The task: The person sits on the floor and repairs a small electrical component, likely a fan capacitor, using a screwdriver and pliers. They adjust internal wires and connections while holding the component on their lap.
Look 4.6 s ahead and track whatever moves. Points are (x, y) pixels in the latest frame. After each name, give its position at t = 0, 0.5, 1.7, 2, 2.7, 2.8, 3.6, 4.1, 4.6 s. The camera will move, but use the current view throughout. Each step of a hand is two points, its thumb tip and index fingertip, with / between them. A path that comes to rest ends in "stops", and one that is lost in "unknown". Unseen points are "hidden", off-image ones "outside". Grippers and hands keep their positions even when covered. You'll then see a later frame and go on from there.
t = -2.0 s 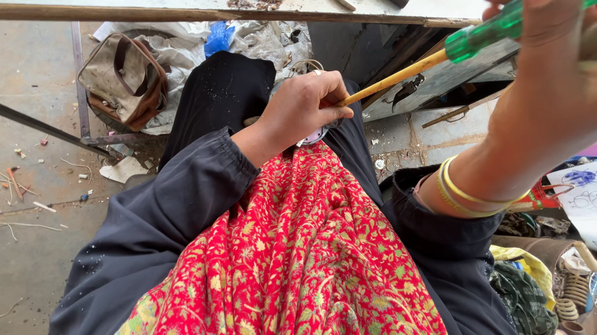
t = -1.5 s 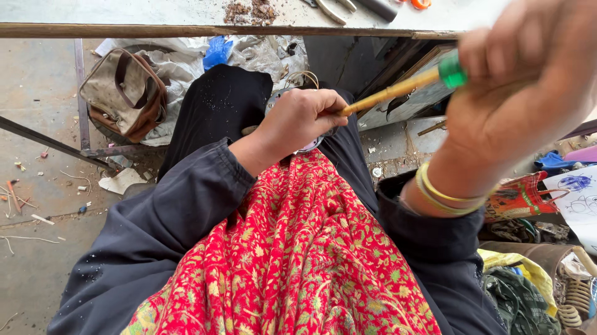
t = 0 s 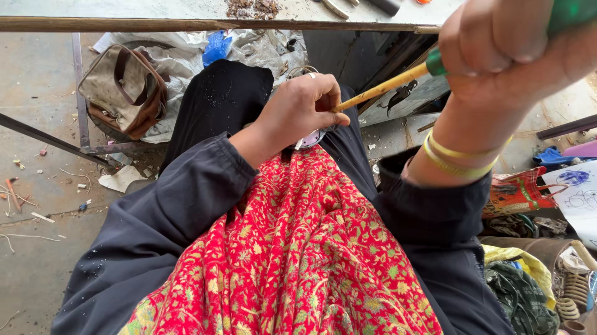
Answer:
long screwdriver with yellow shaft and green handle: (415, 73) (429, 58) (439, 78) (437, 81) (431, 91) (431, 91) (418, 60) (425, 73) (415, 78)
left hand: (342, 122)/(326, 107) (334, 116)/(337, 102) (343, 119)/(352, 104) (344, 120)/(353, 107) (342, 125)/(347, 114) (341, 126)/(347, 114) (345, 120)/(331, 108) (341, 120)/(353, 101) (346, 117)/(337, 107)
right hand: outside/(547, 41) outside/(534, 62) outside/(525, 61) outside/(521, 74) outside/(554, 20) outside/(557, 16) outside/(572, 20) outside/(581, 24) (586, 3)/(541, 44)

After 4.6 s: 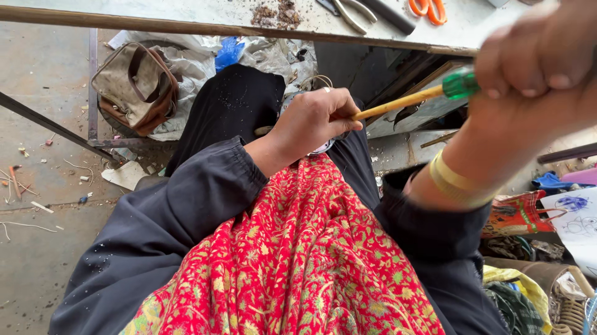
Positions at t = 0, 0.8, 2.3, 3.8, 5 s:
long screwdriver with yellow shaft and green handle: (430, 93) (428, 59) (447, 97) (433, 85) (458, 129)
left hand: (358, 127)/(350, 116) (353, 121)/(363, 108) (355, 133)/(365, 123) (355, 136)/(346, 124) (321, 135)/(331, 129)
right hand: outside/(554, 69) outside/(556, 48) outside/(584, 81) (584, 14)/(530, 53) (573, 123)/(532, 138)

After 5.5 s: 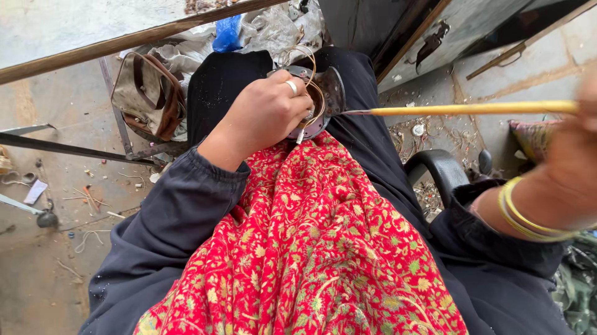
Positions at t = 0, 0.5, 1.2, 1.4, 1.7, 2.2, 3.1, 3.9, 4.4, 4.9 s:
long screwdriver with yellow shaft and green handle: (466, 97) (479, 108) (470, 108) (485, 119) (480, 138) (452, 165) (407, 152) (410, 121) (399, 142) (436, 132)
round metal electrical component with wires: (306, 106) (309, 112) (303, 110) (302, 109) (295, 106) (290, 103) (283, 90) (286, 91) (290, 93) (294, 96)
left hand: (305, 114)/(304, 110) (305, 112)/(306, 105) (299, 104)/(293, 99) (291, 90)/(289, 88) (268, 66)/(262, 71) (264, 73)/(247, 72) (268, 75)/(260, 58) (284, 83)/(277, 65) (289, 90)/(286, 66) (306, 114)/(308, 103)

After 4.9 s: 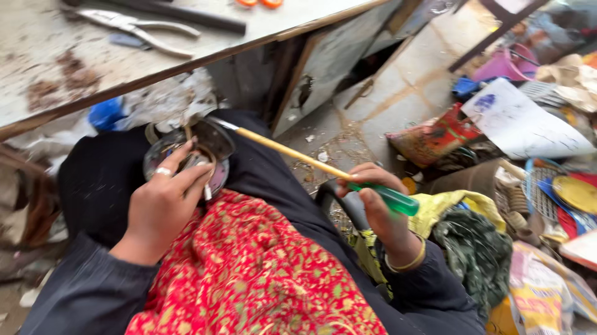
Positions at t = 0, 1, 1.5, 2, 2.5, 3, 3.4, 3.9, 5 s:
long screwdriver with yellow shaft and green handle: (322, 166) (347, 158) (353, 156) (314, 151) (314, 162) (302, 192) (313, 191) (321, 195) (316, 189)
round metal electrical component with wires: (189, 163) (195, 161) (181, 171) (189, 172) (187, 171) (178, 168) (172, 162) (173, 163) (190, 174)
left hand: (206, 177)/(205, 166) (212, 167)/(205, 160) (180, 178)/(169, 178) (183, 172)/(185, 158) (184, 171)/(185, 159) (196, 176)/(191, 154) (208, 170)/(204, 161) (209, 171)/(203, 160) (184, 140)/(183, 149)
right hand: (363, 191)/(352, 179) (406, 179)/(393, 161) (421, 142)/(400, 143) (361, 131)/(356, 133) (348, 141)/(346, 147) (337, 204)/(331, 194) (356, 212)/(337, 194) (373, 219)/(348, 181) (384, 214)/(346, 190)

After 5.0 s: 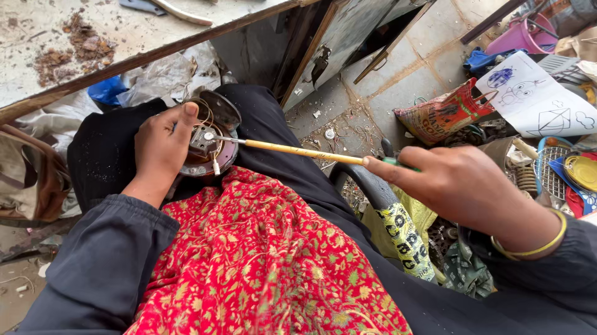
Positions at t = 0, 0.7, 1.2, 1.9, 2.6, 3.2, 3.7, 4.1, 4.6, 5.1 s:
long screwdriver with yellow shaft and green handle: (336, 157) (317, 168) (313, 182) (313, 171) (280, 182) (291, 161) (295, 158) (295, 163) (291, 166) (290, 166)
round metal electrical component with wires: (201, 142) (193, 146) (191, 142) (189, 141) (191, 145) (189, 142) (203, 152) stops
left hand: (195, 107)/(194, 117) (182, 108)/(180, 127) (174, 107)/(166, 107) (202, 147)/(188, 115) (201, 150)/(183, 118) (198, 136)/(191, 128) (219, 154)/(205, 145) (212, 150)/(210, 136) (209, 142)/(197, 138) (194, 134)/(192, 123)
right hand: (406, 183)/(368, 158) (368, 199)/(352, 175) (360, 216)/(347, 196) (361, 207)/(348, 178) (316, 229)/(306, 198) (321, 206)/(315, 175) (321, 204)/(313, 172) (319, 206)/(312, 173) (318, 207)/(311, 176) (322, 208)/(315, 179)

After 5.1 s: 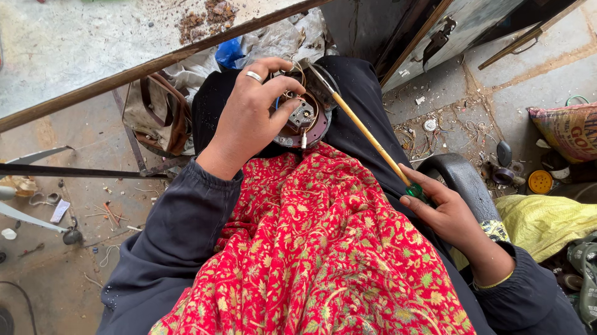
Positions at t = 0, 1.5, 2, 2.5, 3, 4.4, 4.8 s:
long screwdriver with yellow shaft and green handle: (380, 150) (380, 170) (393, 135) (448, 90) (443, 86) outside outside
round metal electrical component with wires: (300, 117) (274, 123) (291, 121) (292, 112) (265, 124) stops
small green screwdriver: outside outside outside outside outside (167, 62) (230, 105)
left hand: (295, 101)/(295, 90) (261, 93)/(260, 82) (294, 126)/(289, 110) (296, 140)/(297, 128) (141, 54)/(122, 32) (188, 77)/(164, 51) (244, 114)/(233, 87)
right hand: (405, 202)/(404, 170) (420, 213)/(419, 180) (428, 193)/(433, 167) (453, 164)/(461, 139) (454, 151)/(463, 121) outside (331, 32)/outside

